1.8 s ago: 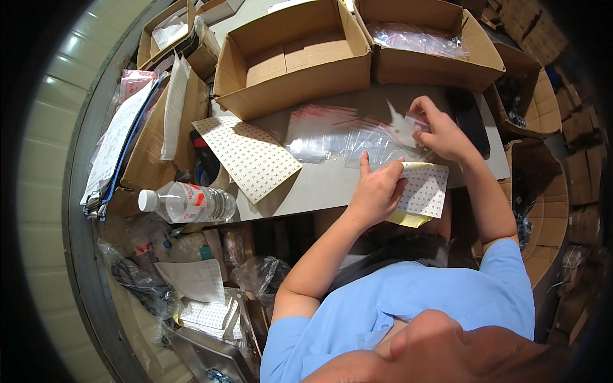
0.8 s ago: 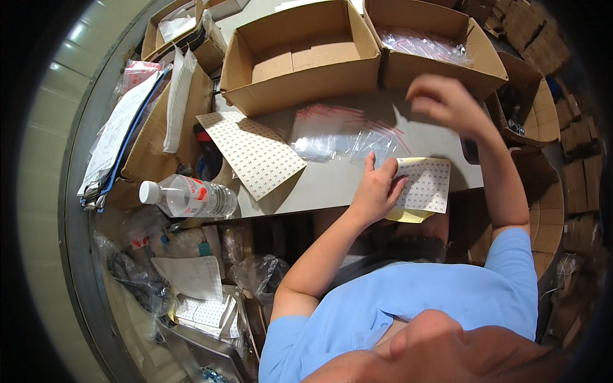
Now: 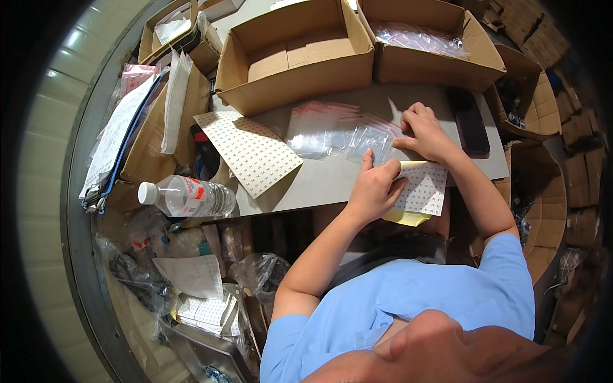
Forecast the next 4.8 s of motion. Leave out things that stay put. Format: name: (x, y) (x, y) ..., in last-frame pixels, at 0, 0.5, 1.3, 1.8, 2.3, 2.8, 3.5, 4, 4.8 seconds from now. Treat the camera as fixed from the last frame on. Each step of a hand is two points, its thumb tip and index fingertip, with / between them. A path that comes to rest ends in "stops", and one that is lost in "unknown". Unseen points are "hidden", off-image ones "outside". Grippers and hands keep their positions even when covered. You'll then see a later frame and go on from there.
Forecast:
white sticker sheet with yellow backing: (419, 190) (419, 191) (409, 178) (405, 183) (405, 184) (408, 183) (416, 188) stops
small bunch of clear zip bags: (376, 139) (377, 139) (374, 133) (374, 133) (374, 133) (374, 133) (389, 135) (390, 136) (389, 143)
left hand: (403, 182)/(395, 177) (404, 180)/(395, 176) (391, 167)/(387, 161) (390, 174)/(387, 165) (388, 175)/(386, 164) (394, 172)/(390, 163) (402, 177)/(398, 171) (402, 177)/(399, 170) (405, 178)/(403, 168)
right hand: (398, 141)/(405, 133) (406, 140)/(411, 132) (417, 165)/(415, 146) (426, 162)/(425, 157) (430, 162)/(430, 153) (436, 149)/(435, 142) (415, 139)/(416, 113) (410, 147)/(411, 109) (386, 130)/(389, 123)

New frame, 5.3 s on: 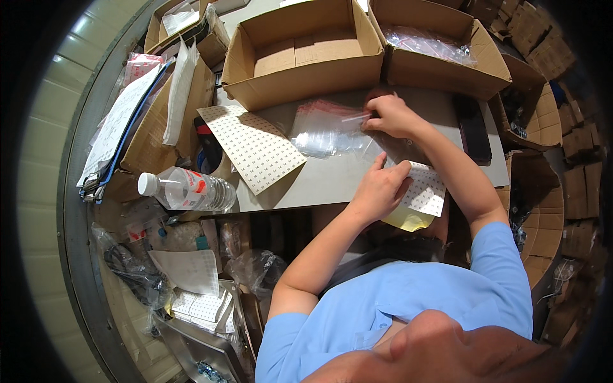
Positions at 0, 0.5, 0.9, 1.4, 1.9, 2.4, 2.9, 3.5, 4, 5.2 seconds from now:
small bunch of clear zip bags: (393, 146) (396, 141) (416, 97) hidden hidden hidden hidden hidden hidden hidden
small bunch of clear zip bags: hidden hidden (378, 138) (378, 138) (378, 138) (382, 146) (385, 144) (388, 145) (391, 148) (394, 156)
left hand: (408, 182)/(404, 174) (407, 182)/(406, 170) (406, 183)/(406, 172) (402, 178)/(393, 172) (403, 177)/(393, 170) (408, 188)/(401, 177) (407, 186)/(403, 176) (409, 186)/(404, 176) (409, 189)/(407, 176) (413, 199)/(407, 195)
right hand: (367, 127)/(369, 114) (416, 154)/(412, 131) (426, 93)/(428, 73) (421, 156)/(417, 147) (425, 166)/(429, 157) (393, 138)/(385, 127) (393, 150)/(385, 118) (402, 146)/(396, 115) (407, 145)/(403, 111) (404, 142)/(409, 132)

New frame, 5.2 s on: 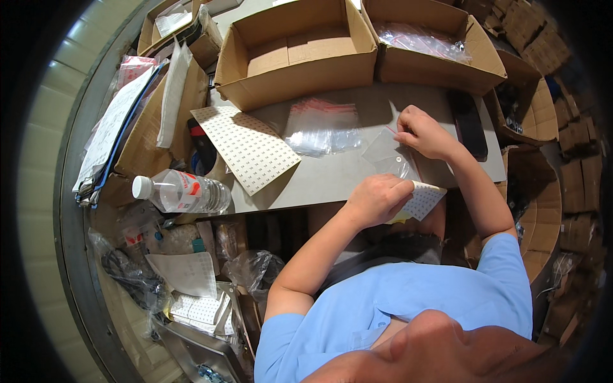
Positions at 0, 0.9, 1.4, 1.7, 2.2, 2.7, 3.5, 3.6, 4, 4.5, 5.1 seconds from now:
white sticker sheet with yellow backing: (421, 200) (420, 201) (421, 200) (420, 198) (413, 193) (386, 177) (385, 178) (389, 180) (392, 183) (392, 186) (393, 188)
small bunch of clear zip bags: (389, 153) (400, 160) (391, 156) (393, 149) (399, 108) hidden hidden hidden hidden hidden hidden
left hand: (408, 196)/(403, 193) (409, 197)/(406, 191) (408, 196)/(405, 189) (406, 192)/(404, 184) (398, 189)/(398, 179) (373, 169)/(364, 159) (374, 170)/(362, 161) (378, 171)/(367, 162) (379, 175)/(369, 165) (380, 178)/(371, 168) (382, 180)/(370, 172)
right hand: (398, 139)/(404, 129) (413, 157)/(414, 144) (402, 158)/(404, 152) (400, 144)/(399, 133) (410, 98)/(409, 93) (379, 145)/(374, 135) (374, 128)/(375, 123) (368, 121)/(365, 115) (380, 123)/(375, 100) (370, 130)/(368, 108) (374, 133)/(377, 127)

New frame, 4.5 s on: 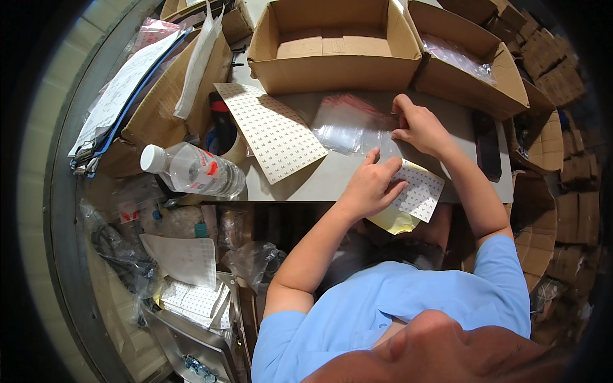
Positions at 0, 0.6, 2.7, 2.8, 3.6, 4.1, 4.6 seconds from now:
white sticker sheet with yellow backing: (414, 193) (414, 196) (410, 196) (410, 196) (404, 181) (404, 186) (402, 187)
small bunch of clear zip bags: (383, 136) (388, 142) (408, 135) (411, 135) hidden hidden hidden
left hand: (403, 184)/(396, 172) (404, 186)/(395, 176) (399, 186)/(389, 179) (399, 186)/(389, 179) (391, 169)/(384, 163) (394, 177)/(389, 166) (385, 175)/(383, 166)
right hand: (396, 135)/(398, 113) (399, 138)/(403, 133) (417, 150)/(428, 120) (415, 150)/(425, 119) (422, 155)/(420, 131) (422, 177)/(418, 158) (430, 165)/(428, 157)

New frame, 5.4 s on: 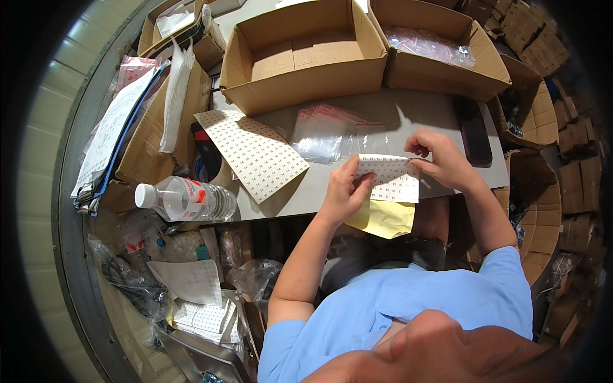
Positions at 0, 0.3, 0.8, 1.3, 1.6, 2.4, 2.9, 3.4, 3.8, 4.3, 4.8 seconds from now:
white sticker sheet with yellow backing: (387, 189) (388, 189) (395, 193) (397, 197) (398, 196) (399, 201) (400, 202) (401, 202) (401, 202) (400, 201) (396, 194)
small bunch of clear zip bags: (363, 139) (363, 139) (362, 143) (360, 146) (365, 148) (373, 149) (374, 149) (377, 153) (390, 155) (396, 160) (406, 58)
left hand: (369, 179)/(369, 165) (371, 178)/(370, 166) (382, 183)/(374, 177) (387, 186)/(379, 181) (386, 187)/(381, 177) (387, 191)/(382, 182) (389, 190)/(382, 185) (390, 191)/(382, 185) (389, 192)/(381, 184) (386, 190)/(380, 185) (384, 185)/(374, 180)
right hand: (411, 162)/(413, 153) (416, 165)/(416, 156) (384, 140)/(377, 133) (374, 140)/(366, 129) (383, 144)/(383, 122) (387, 153)/(383, 127) (387, 139)/(385, 125) (380, 142)/(383, 136) (399, 140)/(404, 120) (399, 148)/(403, 141) (401, 70)/(405, 51)

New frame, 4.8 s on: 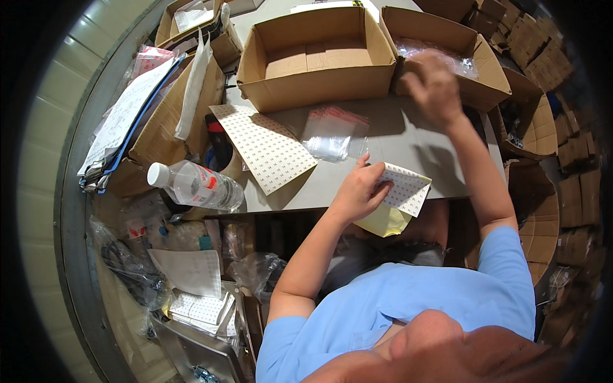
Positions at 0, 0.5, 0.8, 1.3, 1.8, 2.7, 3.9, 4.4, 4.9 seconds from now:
white sticker sheet with yellow backing: (399, 194) (400, 194) (401, 198) (402, 201) (410, 198) (410, 197) (413, 204) stops
small bunch of clear zip bags: hidden hidden (346, 134) (388, 150) (404, 149) stops
left hand: (388, 185)/(379, 180) (388, 187)/(377, 182) (389, 190)/(381, 184) (389, 193)/(383, 185) (401, 191)/(392, 182) (404, 184)/(393, 177) (408, 192)/(401, 181) stops
right hand: (409, 77)/(413, 59) (375, 138)/(377, 131) (347, 148)/(335, 131) (400, 164)/(386, 133) (513, 298)/(498, 293) (423, 178)/(426, 171) (410, 152)/(413, 132) (402, 151)/(413, 133) (411, 149)/(412, 144)

